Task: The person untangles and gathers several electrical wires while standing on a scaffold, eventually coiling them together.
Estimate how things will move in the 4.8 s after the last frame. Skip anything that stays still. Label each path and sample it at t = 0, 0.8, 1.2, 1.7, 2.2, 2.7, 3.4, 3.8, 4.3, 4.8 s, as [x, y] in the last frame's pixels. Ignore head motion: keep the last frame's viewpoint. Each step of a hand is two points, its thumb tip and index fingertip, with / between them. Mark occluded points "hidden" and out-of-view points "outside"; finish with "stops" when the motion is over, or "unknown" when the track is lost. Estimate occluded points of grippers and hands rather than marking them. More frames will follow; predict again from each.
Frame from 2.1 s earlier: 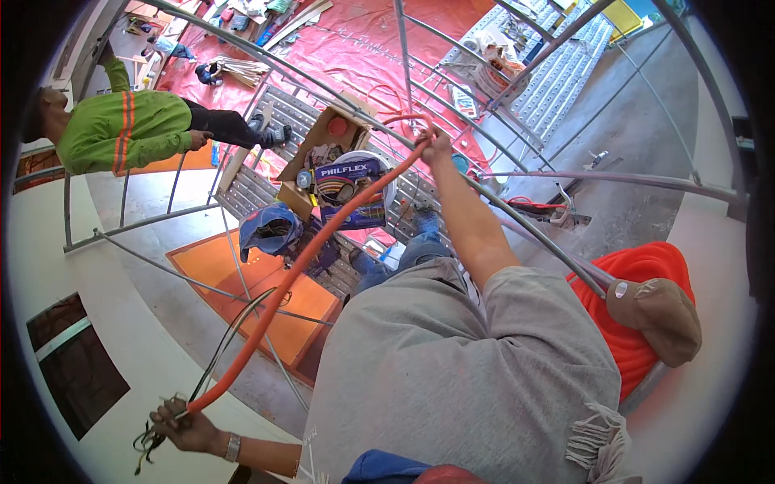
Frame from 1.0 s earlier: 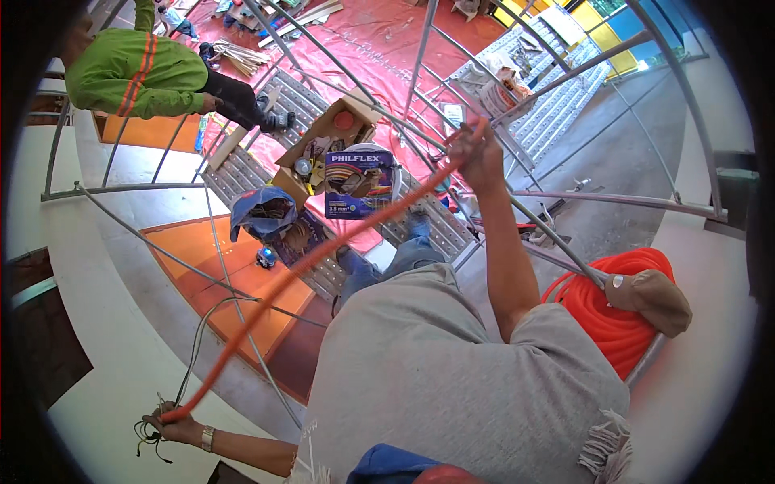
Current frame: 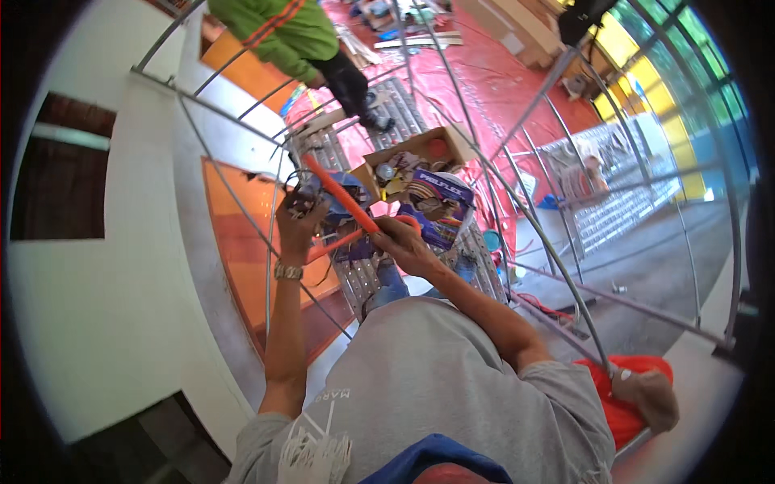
orange flexible conduit with electrical wires: [358, 223] [371, 264] [383, 265] [385, 275] [383, 285] [383, 293] [354, 299] [344, 312] [377, 312] [391, 323]
left hand: [321, 201]/[311, 199] [344, 204]/[337, 186] [363, 210]/[355, 183] [376, 220]/[366, 195] [367, 229]/[359, 196] [378, 241]/[374, 211] [317, 251]/[309, 246] [307, 275]/[296, 267] [335, 277]/[323, 276] [345, 296]/[336, 299]
right hand: [376, 234]/[370, 225] [391, 224]/[384, 203] [369, 175]/[381, 133] [417, 127]/[405, 148] [409, 163]/[396, 160] [414, 191]/[407, 191] [472, 213]/[465, 214] [491, 222]/[488, 220] [480, 217]/[478, 214] [445, 202]/[445, 202]

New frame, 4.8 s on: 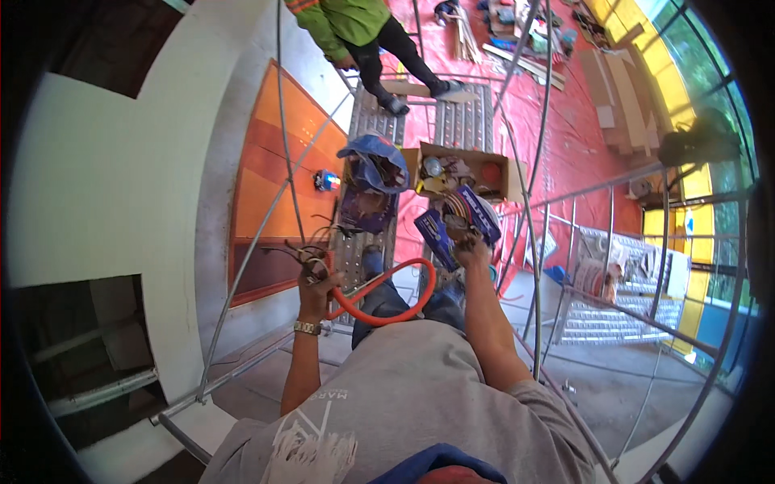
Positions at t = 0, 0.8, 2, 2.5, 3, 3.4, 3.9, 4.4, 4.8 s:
orange flexible conduit with electrical wires: [366, 318] [290, 286] [309, 253] [368, 297] [334, 297] [313, 285] [287, 287] [281, 279] [271, 282]
left hand: [338, 271]/[328, 270] [267, 255]/[257, 256] [327, 237]/[327, 221] [351, 245]/[344, 237] [311, 252]/[301, 241] [286, 251]/[277, 237] [265, 259]/[257, 249] [259, 253]/[252, 242] [253, 259]/[248, 256]
right hand: [472, 229]/[472, 229] [436, 223]/[435, 224] [398, 117]/[393, 128] [424, 137]/[416, 143] [403, 146]/[395, 153] [392, 146]/[387, 152] [328, 131]/[328, 136] [348, 145]/[348, 149] [337, 173]/[340, 172]

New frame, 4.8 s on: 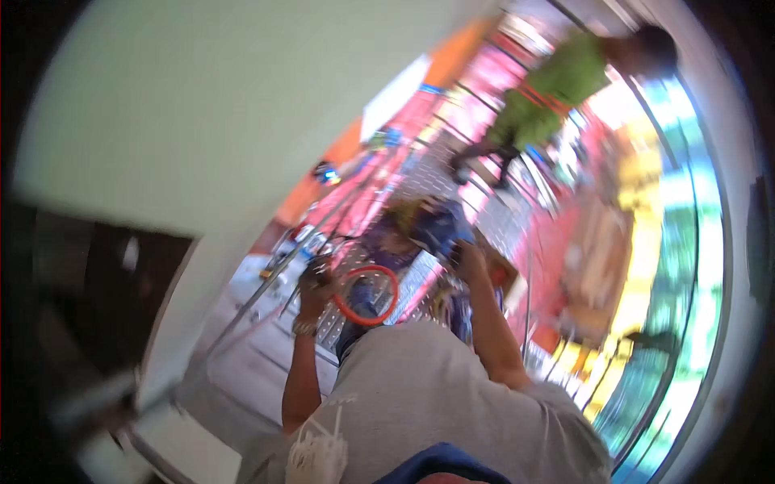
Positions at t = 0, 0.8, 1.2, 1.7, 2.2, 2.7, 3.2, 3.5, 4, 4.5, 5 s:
orange flexible conduit with electrical wires: [354, 315] [380, 317] [411, 326] [421, 339] [407, 328] [420, 320] [438, 319] [443, 324] [447, 331] [452, 332] [464, 330]
left hand: [338, 276]/[331, 268] [381, 277]/[372, 272] [419, 285]/[411, 279] [427, 295]/[418, 294] [413, 289]/[405, 285] [435, 291]/[430, 284] [457, 294]/[454, 286] [466, 297]/[468, 279] [466, 299]/[462, 294] [475, 302]/[473, 291] [487, 305]/[486, 296]
right hand: [453, 240]/[453, 239] [483, 328]/[481, 326] [480, 355]/[478, 354] [484, 348]/[481, 347] [486, 337]/[482, 336] [474, 348]/[473, 347] [471, 365]/[470, 364] [466, 369]/[464, 367] [473, 373]/[470, 372] [493, 374]/[490, 374] [510, 395]/[508, 394]

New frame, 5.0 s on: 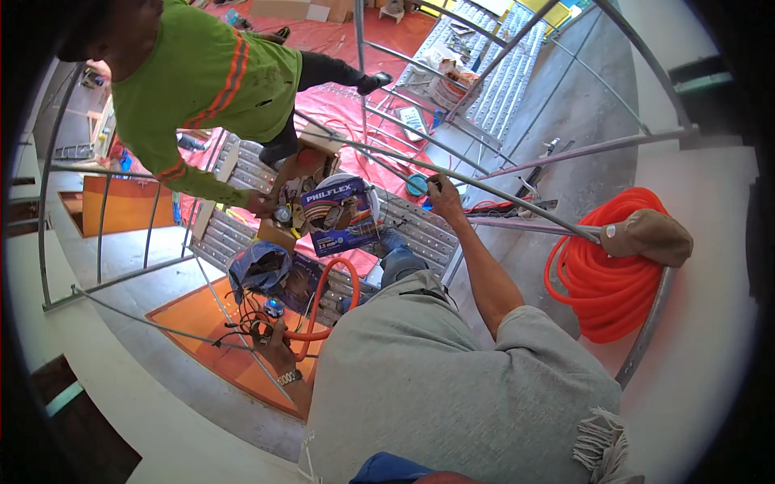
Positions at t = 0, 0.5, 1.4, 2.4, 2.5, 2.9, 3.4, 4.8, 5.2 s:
orange flexible conduit with electrical wires: [310, 336] [302, 337] [311, 335] [326, 333] [329, 332] [318, 330] [319, 342] [311, 329] [324, 322]
left hand: [279, 318]/[270, 320] [278, 319]/[263, 313] [281, 316]/[267, 310] [288, 315]/[277, 315] [292, 314]/[278, 311] [292, 312]/[277, 308] [291, 330]/[282, 332] [284, 310]/[276, 315] [292, 303]/[284, 308]
right hand: [429, 181]/[429, 179] [423, 208]/[423, 206] [423, 212]/[424, 211] [419, 214]/[419, 213] [418, 212]/[419, 211] [407, 197]/[407, 198] [392, 199]/[393, 198] [428, 152]/[425, 154] [383, 177]/[382, 181]

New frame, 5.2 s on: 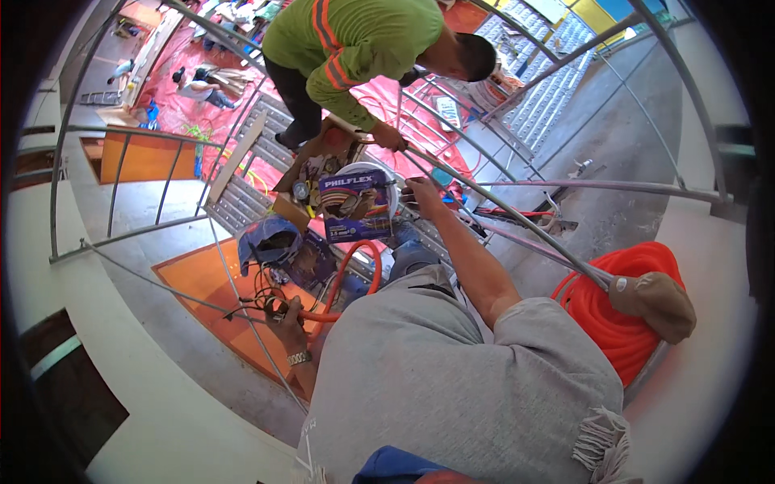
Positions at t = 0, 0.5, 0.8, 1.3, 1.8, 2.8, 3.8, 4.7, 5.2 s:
orange flexible conduit with electrical wires: [323, 317] [301, 328] [298, 338] [307, 351] [307, 354] [303, 342] [309, 327] [305, 334] [310, 333]
yellow-handled pliers: hidden hidden hidden hidden [355, 209] [281, 299] [303, 267] [294, 259] [287, 258]
left hand: [294, 295]/[286, 298] [267, 304]/[258, 305] [264, 315]/[257, 318] [276, 331]/[268, 333] [277, 335]/[271, 339] [267, 313]/[259, 319] [265, 295]/[260, 297] [270, 301]/[259, 296] [277, 302]/[264, 299]
right hand: [407, 177]/[405, 180] [395, 187]/[394, 186] [386, 191]/[385, 190] [380, 193]/[385, 186] [356, 214]/[345, 196] [285, 303]/[281, 308] [309, 282]/[308, 268] [302, 275]/[297, 265] [293, 274]/[287, 260]

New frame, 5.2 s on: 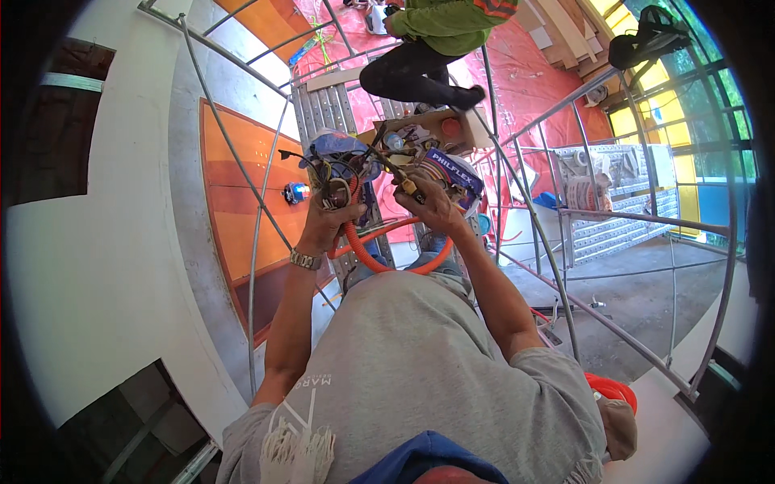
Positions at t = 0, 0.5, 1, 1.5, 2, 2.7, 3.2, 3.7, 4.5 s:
yellow-handled pliers: [404, 180] [401, 188] [398, 199] [393, 190] [388, 190] [375, 210] [381, 208] [386, 211] [377, 218]
left hand: [361, 206]/[350, 194] [358, 207]/[347, 198] [358, 209]/[346, 203] [358, 213]/[347, 202] [351, 212]/[342, 192] [355, 224]/[342, 215] [359, 222]/[345, 217] [356, 224]/[342, 218] [349, 224]/[338, 220]
right hand: [399, 197]/[400, 182] [397, 203]/[393, 200] [392, 216]/[393, 208] [389, 206]/[391, 194] [388, 200]/[390, 210] [371, 226]/[379, 218] [380, 221]/[375, 221] [389, 223]/[386, 220] [379, 221]/[373, 232]

